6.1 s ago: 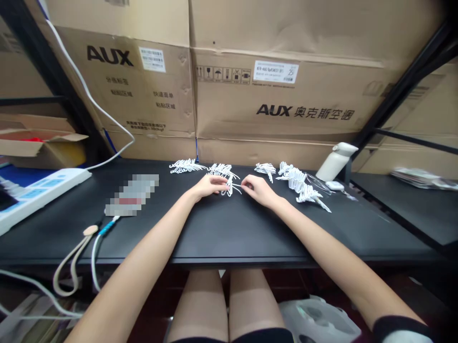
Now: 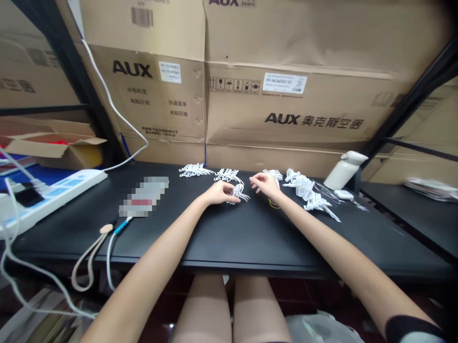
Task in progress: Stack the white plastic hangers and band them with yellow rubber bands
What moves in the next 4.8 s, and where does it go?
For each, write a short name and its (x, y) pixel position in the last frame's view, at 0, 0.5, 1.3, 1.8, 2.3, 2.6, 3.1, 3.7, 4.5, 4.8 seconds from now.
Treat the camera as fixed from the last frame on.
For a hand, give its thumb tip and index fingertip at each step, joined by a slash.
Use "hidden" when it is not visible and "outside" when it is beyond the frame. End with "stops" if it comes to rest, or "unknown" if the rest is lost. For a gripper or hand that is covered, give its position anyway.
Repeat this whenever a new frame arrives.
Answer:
white plastic hanger: hidden hidden (255, 179) (246, 188) (242, 197) hidden hidden hidden hidden hidden
left hand: (240, 203)/(238, 198) (239, 204)/(239, 197) (238, 206)/(239, 197) (237, 206)/(238, 198) (236, 207)/(240, 198) (236, 208)/(241, 198) (232, 207)/(237, 195) (233, 210)/(238, 200) stops
right hand: (249, 179)/(251, 183) (244, 180)/(243, 183) (263, 186)/(265, 188) (256, 194)/(257, 195) (252, 201)/(252, 202) (245, 206)/(245, 197) (246, 202)/(247, 201) (244, 202)/(246, 203) (237, 176)/(238, 179) (243, 180)/(242, 183)

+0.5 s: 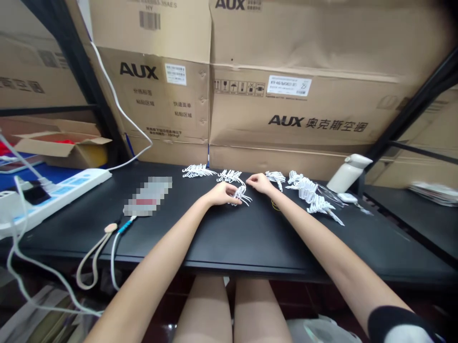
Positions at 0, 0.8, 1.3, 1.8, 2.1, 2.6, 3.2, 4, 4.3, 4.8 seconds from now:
white plastic hanger: hidden (258, 180) (248, 189) (244, 198) hidden hidden hidden hidden hidden hidden
white plastic hanger: hidden hidden hidden hidden hidden hidden hidden (234, 176) (236, 177) (248, 179)
right hand: (246, 181)/(245, 184) (266, 188)/(267, 189) (258, 196)/(260, 197) (254, 202)/(254, 203) (248, 207)/(247, 199) (248, 203)/(249, 202) (246, 203)/(248, 204) (239, 177)/(240, 180) (245, 182)/(244, 184) (258, 182)/(256, 183)

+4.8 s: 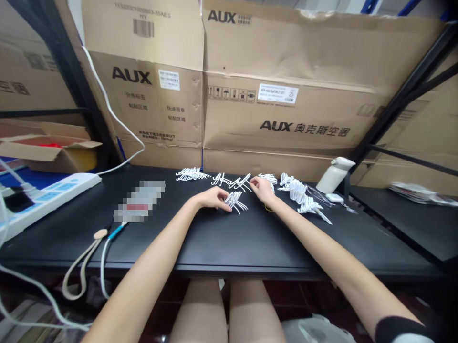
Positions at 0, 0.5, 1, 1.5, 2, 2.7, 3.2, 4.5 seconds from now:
white plastic hanger: (242, 182) (249, 183) (253, 191) (255, 193) (255, 190) (245, 190) (243, 196) (248, 196)
right hand: (252, 184)/(249, 185) (257, 186)/(255, 187) (260, 191)/(262, 193) (264, 192)/(264, 192) (260, 182)/(265, 184) (254, 181)/(257, 182) (251, 190)/(253, 190) (255, 201)/(255, 200)

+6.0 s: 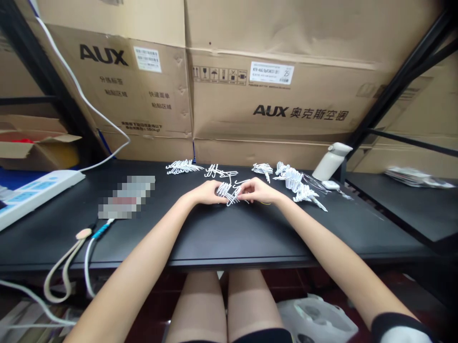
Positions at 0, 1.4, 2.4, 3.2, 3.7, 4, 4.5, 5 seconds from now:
white plastic hanger: hidden hidden (246, 183) (243, 183) (244, 186) (238, 191) (230, 192) hidden
left hand: (229, 203)/(224, 197) (219, 207)/(224, 197) (234, 194)/(235, 188) (234, 187)/(233, 188) (234, 186)/(230, 188) (235, 184)/(229, 187) stops
right hand: (238, 200)/(239, 199) (235, 185)/(243, 191) (247, 184)/(247, 178) (247, 183)/(244, 179) (247, 185)/(243, 177) (243, 189)/(238, 181) (234, 194)/(230, 182) (228, 201)/(229, 193)

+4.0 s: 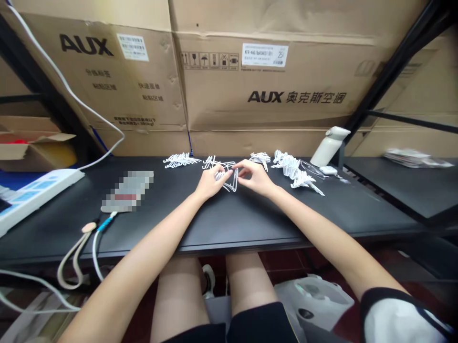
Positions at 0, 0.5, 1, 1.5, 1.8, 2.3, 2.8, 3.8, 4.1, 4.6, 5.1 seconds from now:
stack of white plastic hangers: (222, 178) (223, 178) (221, 182) (224, 182) (222, 182) (219, 184) (217, 184) (216, 186) (221, 187) (226, 186) (226, 186)
white plastic hanger: hidden hidden hidden hidden (226, 163) (222, 163) (236, 163) (232, 186) (228, 187) hidden hidden
left hand: (232, 172)/(226, 176) (231, 171)/(228, 175) (232, 171)/(228, 178) (230, 172)/(227, 176) (232, 187)/(233, 180) (229, 193)/(232, 186) (229, 188)/(230, 186) (213, 200)/(220, 185) (215, 200)/(219, 187) (218, 198)/(219, 190) (218, 197)/(222, 188)
right hand: (240, 177)/(234, 170) (231, 182)/(226, 171) (226, 189)/(226, 182) (238, 180)/(236, 176) (252, 171)/(251, 172) (230, 169)/(232, 171) (238, 170)/(241, 172) (239, 192)/(239, 192) (233, 194)/(235, 193) (236, 189)/(236, 189) (235, 192)/(236, 185)

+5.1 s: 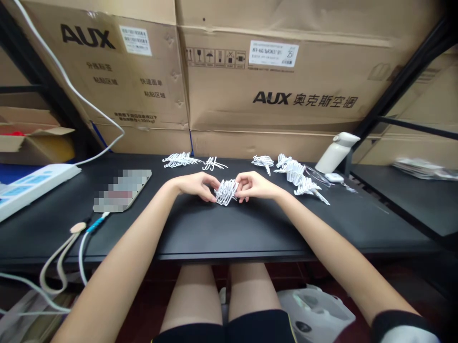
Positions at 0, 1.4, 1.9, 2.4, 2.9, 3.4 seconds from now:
stack of white plastic hangers: (226, 191) (226, 192) (226, 191) (224, 186) stops
left hand: (216, 202)/(222, 193) (220, 201)/(226, 194) (230, 202)/(238, 181) (234, 190)/(234, 179) (227, 190)/(227, 183) (231, 192)/(229, 183)
right hand: (235, 198)/(237, 190) (232, 200)/(233, 196) (232, 202)/(234, 190) (225, 200)/(231, 190) (235, 177)/(237, 173) (212, 160)/(216, 165)

